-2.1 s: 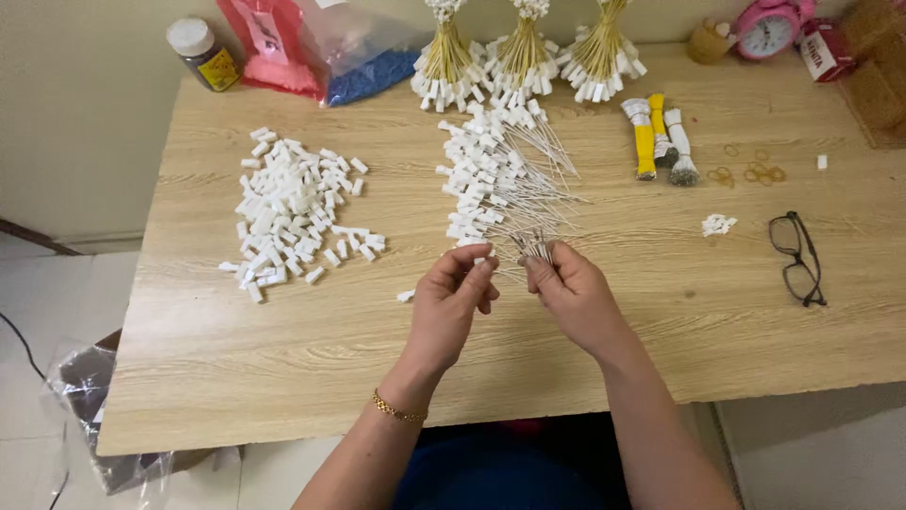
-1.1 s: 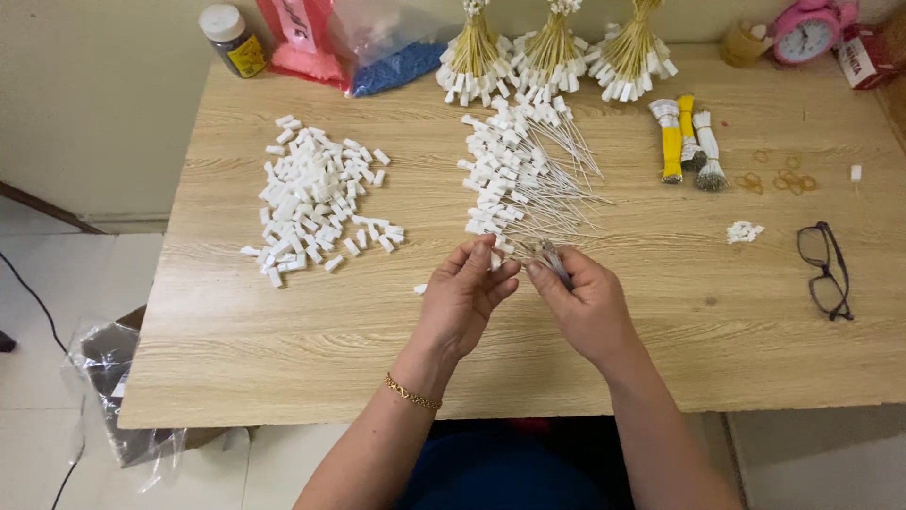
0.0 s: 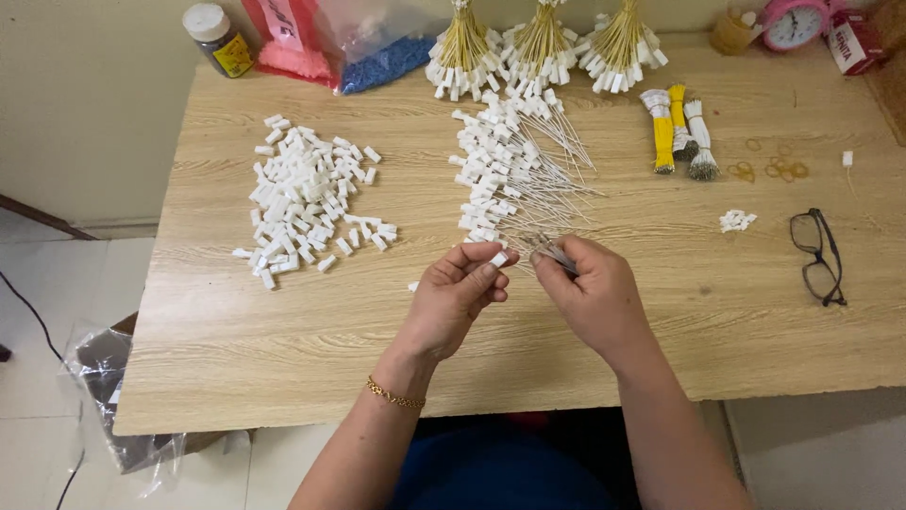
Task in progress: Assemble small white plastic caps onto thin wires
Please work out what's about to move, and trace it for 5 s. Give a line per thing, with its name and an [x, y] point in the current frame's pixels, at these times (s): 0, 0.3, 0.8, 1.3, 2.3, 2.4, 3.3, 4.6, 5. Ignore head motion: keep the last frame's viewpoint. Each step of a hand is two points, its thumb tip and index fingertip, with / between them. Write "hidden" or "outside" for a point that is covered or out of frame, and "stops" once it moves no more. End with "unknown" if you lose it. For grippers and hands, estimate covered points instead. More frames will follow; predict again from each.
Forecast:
bundle of thin white wires: [556, 255] [547, 262] [543, 265] [545, 256] [548, 256] [545, 257] [536, 260] [527, 250] [529, 248]
left hand: [496, 268]/[501, 245] [497, 268]/[506, 254] [496, 270]/[504, 258] [492, 265]/[502, 252] [484, 254]/[490, 248] [486, 254]/[491, 248] [489, 259]/[495, 253] [492, 258]/[495, 252] [492, 248]/[494, 243]
right hand: [542, 260]/[549, 273] [537, 273]/[545, 283] [533, 276]/[542, 285] [535, 268]/[536, 274] [539, 266]/[543, 268] [537, 267]/[543, 268] [530, 266]/[533, 269] [526, 257]/[532, 258] [524, 254]/[530, 254]

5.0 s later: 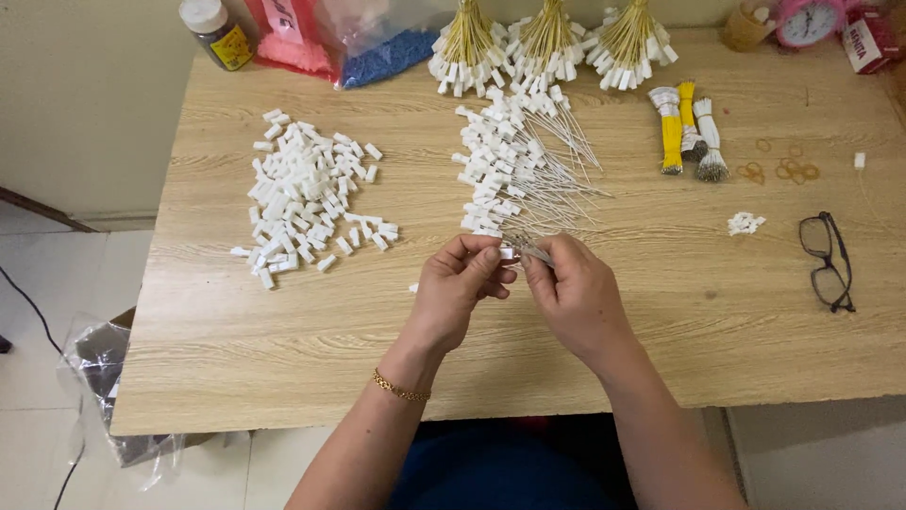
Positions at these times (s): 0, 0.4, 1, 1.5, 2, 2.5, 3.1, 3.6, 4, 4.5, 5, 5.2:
bundle of thin white wires: [534, 251] [550, 244] [550, 243] [536, 245] [534, 250] [609, 211] [563, 248] [552, 249] [554, 251] [542, 259] stops
small white plastic cap: [505, 252] [499, 243] [504, 240] [508, 242] [510, 246] [483, 271] hidden hidden hidden hidden hidden hidden
small white plastic cap: [413, 288] [413, 288] [413, 288] [413, 288] [413, 288] [413, 288] [413, 288] [420, 285] [449, 262] [504, 256] stops
left hand: [495, 249]/[498, 244] [488, 240]/[491, 234] [490, 236]/[496, 230] [495, 236]/[501, 230] [501, 243]/[504, 239] [490, 234]/[486, 218] [523, 244]/[526, 246] [433, 300]/[419, 272] [451, 268]/[452, 259] [492, 253]/[500, 244] stops
right hand: [528, 257]/[535, 256] [542, 250]/[547, 250] [544, 246]/[546, 247] [539, 250]/[538, 254] [536, 255]/[539, 258] [601, 214]/[591, 225] [537, 253]/[540, 260] [537, 248]/[534, 259] [529, 249]/[531, 256] [525, 266]/[531, 264] [520, 272]/[529, 268] [524, 266]/[531, 264]

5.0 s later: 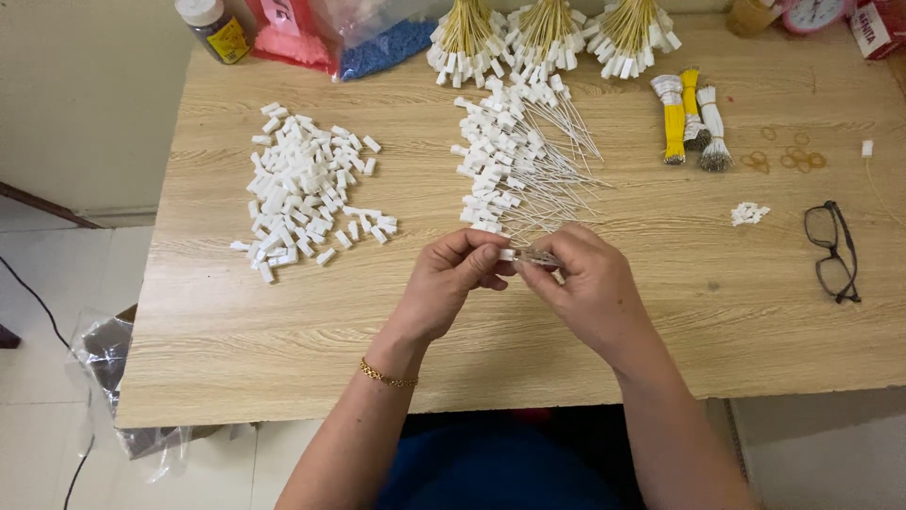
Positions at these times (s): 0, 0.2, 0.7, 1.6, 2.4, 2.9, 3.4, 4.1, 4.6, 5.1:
bundle of thin white wires: [539, 256] [541, 253] [534, 254] [564, 239] [547, 250] [560, 239] [555, 250] [547, 252] [544, 257] [534, 248]
small white plastic cap: [507, 254] [504, 251] [510, 253] [480, 271] [480, 271] hidden hidden hidden hidden hidden
small white plastic cap: hidden hidden hidden hidden [482, 246] [504, 254] [489, 245] [495, 252] stops
left hand: [495, 246]/[506, 241] [492, 245]/[502, 239] [501, 247]/[506, 242] [389, 241]/[371, 229] [480, 248]/[482, 233] [503, 252]/[504, 251] [478, 244]/[479, 236] [491, 253]/[486, 236] stops
right hand: [518, 266]/[527, 261] [521, 259]/[529, 258] [520, 262]/[524, 257] [538, 241]/[538, 247] [523, 253]/[521, 261] [542, 241]/[538, 252] [533, 249]/[536, 262] [524, 257]/[530, 267] [524, 261]/[531, 267] [523, 255]/[523, 264]

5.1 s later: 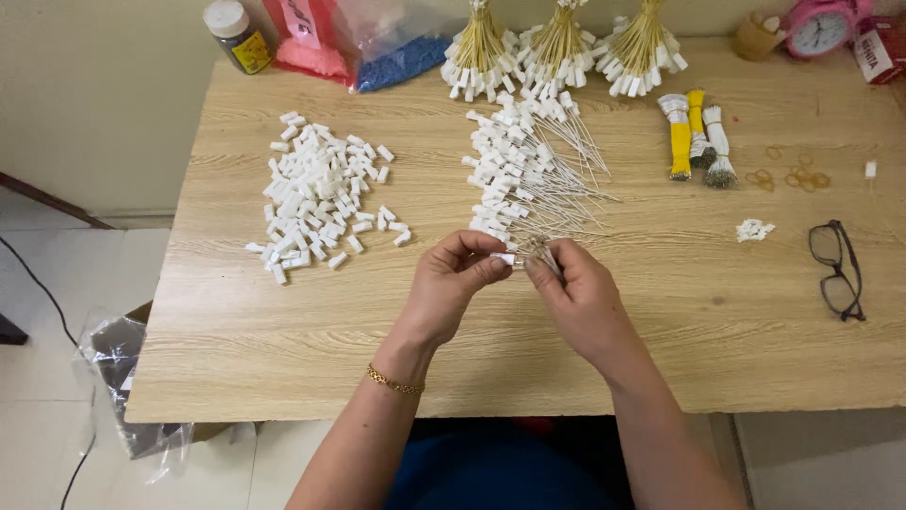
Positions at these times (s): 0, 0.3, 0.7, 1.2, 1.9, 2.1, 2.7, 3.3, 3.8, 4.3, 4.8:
bundle of thin white wires: [544, 255] [537, 259] [536, 260] [583, 230] [553, 254] [555, 257] [563, 257] [545, 263] [548, 261] [547, 256] [535, 258]
small white plastic cap: [504, 258] [508, 261] [510, 261] [519, 273] [519, 273] [519, 273] [519, 273] [519, 273] [519, 273] [519, 273] hidden
small white plastic cap: [401, 238] [401, 238] [401, 238] [427, 238] [463, 238] [508, 249] stops
left hand: [502, 262]/[496, 245] [506, 263]/[501, 249] [512, 263]/[505, 247] [459, 241]/[451, 221] [463, 254]/[466, 235] [505, 255]/[512, 237] [499, 245]/[503, 231] [493, 242]/[492, 227] [501, 248]/[498, 232] stops
right hand: [533, 261]/[532, 270] [530, 261]/[531, 269] [527, 261]/[532, 275] [573, 234]/[567, 245] [532, 262]/[538, 266] [529, 264]/[534, 267] [544, 258]/[543, 259] [526, 262]/[528, 276] [530, 262]/[536, 271] [535, 256]/[537, 263] [526, 259]/[530, 268]

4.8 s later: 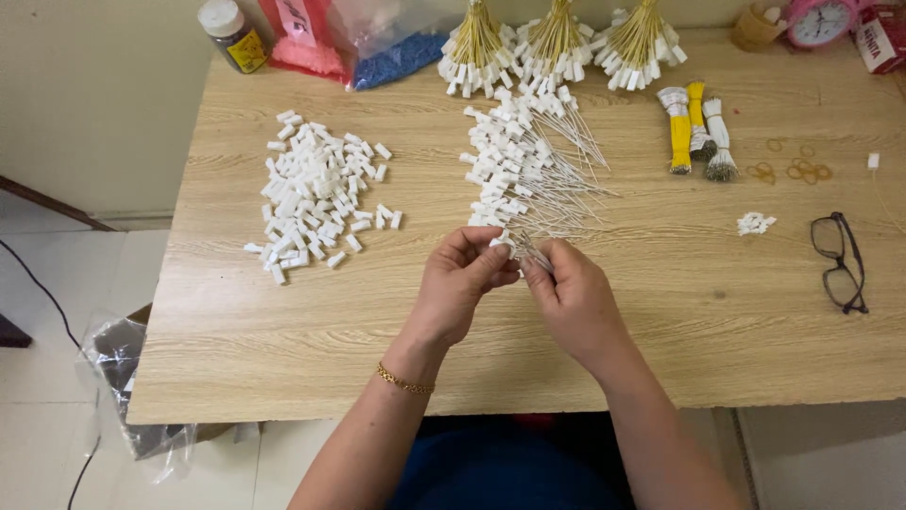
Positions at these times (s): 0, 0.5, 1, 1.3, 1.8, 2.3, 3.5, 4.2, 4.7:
small white plastic cap: [501, 242] [498, 240] [496, 235] [498, 234] [498, 235] [503, 244] [513, 272] hidden hidden
small white plastic cap: [396, 218] [396, 218] [396, 218] [396, 218] [396, 218] [396, 218] [386, 213] [515, 247] [510, 244]
left hand: [503, 248]/[499, 234] [502, 247]/[497, 231] [498, 244]/[494, 231] [501, 239]/[498, 228] [499, 240]/[495, 229] [506, 248]/[503, 236] [402, 229]/[397, 223] [512, 250]/[516, 241] [506, 243]/[509, 246]

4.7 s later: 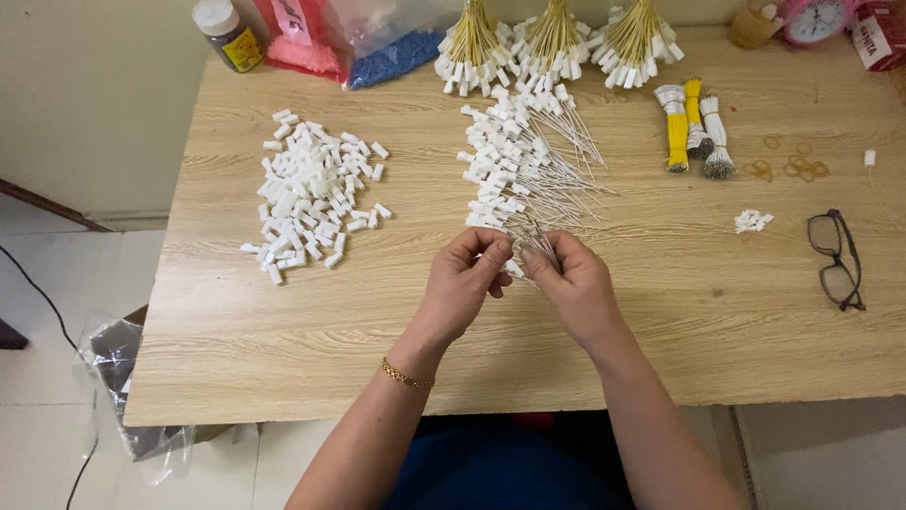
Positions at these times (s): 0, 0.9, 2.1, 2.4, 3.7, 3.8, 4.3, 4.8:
bundle of thin white wires: [544, 248] [552, 252] [536, 254] [532, 253] [519, 252] [523, 250] [560, 226] [551, 238]
small white plastic cap: [508, 244] [497, 232] [504, 237] [502, 235] [496, 236] [493, 234] [512, 269] [512, 269]
left hand: [505, 242]/[508, 245] [485, 229]/[489, 221] [497, 233]/[495, 233] [497, 233]/[493, 232] [497, 238]/[491, 236] [498, 236]/[490, 232] [407, 221]/[388, 197] [390, 219]/[388, 206]
right hand: [522, 251]/[525, 254] [523, 254]/[532, 258] [519, 258]/[527, 259] [517, 254]/[526, 259] [509, 256]/[514, 262] [518, 248]/[521, 264] [559, 234]/[558, 250] [544, 244]/[544, 247]

